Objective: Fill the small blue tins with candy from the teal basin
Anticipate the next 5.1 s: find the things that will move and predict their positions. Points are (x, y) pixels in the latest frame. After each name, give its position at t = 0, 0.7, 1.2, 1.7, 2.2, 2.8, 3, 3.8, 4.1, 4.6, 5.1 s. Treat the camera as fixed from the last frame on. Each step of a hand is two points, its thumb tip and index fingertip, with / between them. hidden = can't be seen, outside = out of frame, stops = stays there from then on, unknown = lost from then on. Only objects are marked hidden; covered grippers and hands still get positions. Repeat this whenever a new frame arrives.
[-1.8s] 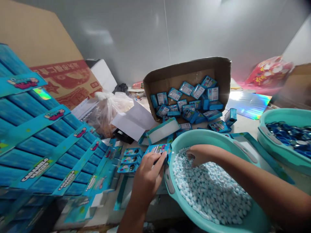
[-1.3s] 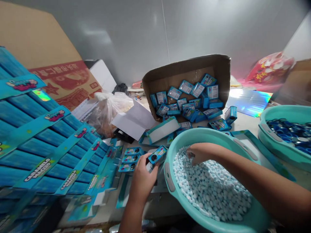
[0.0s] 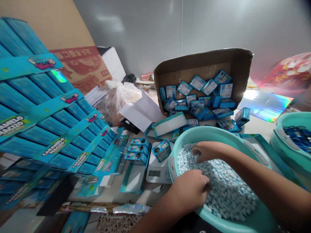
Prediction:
small blue candy tin: (162, 150) (162, 150) (162, 150) (162, 150) (162, 150) (163, 150) (163, 150) (155, 151) (155, 151) (154, 155) (121, 165)
small pinch of candy: hidden (163, 144) (153, 144) (150, 145) hidden hidden hidden hidden hidden hidden hidden
left hand: (207, 191)/(209, 193) (163, 149)/(165, 145) (154, 145)/(152, 143) (151, 147)/(150, 145) (165, 154)/(166, 154) (168, 153)/(167, 142) (159, 153)/(154, 137) (145, 150)/(143, 142) (142, 151)/(140, 144) (151, 158)/(148, 147) (133, 157)/(126, 169)

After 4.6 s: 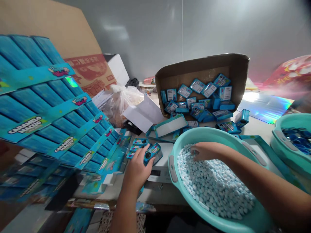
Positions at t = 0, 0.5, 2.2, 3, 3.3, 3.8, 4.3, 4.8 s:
small blue candy tin: (154, 154) (122, 163) hidden (136, 161) stops
small blue candy tin: hidden hidden (193, 122) (193, 141) (192, 138) (192, 137) (197, 142) (200, 148)
left hand: (150, 157)/(148, 147) (133, 156)/(126, 167) unknown
right hand: (194, 160)/(193, 156) (193, 159)/(190, 155) (191, 134)/(196, 111) (198, 173)/(199, 155) (192, 168)/(194, 156) (192, 143)/(182, 149) unknown

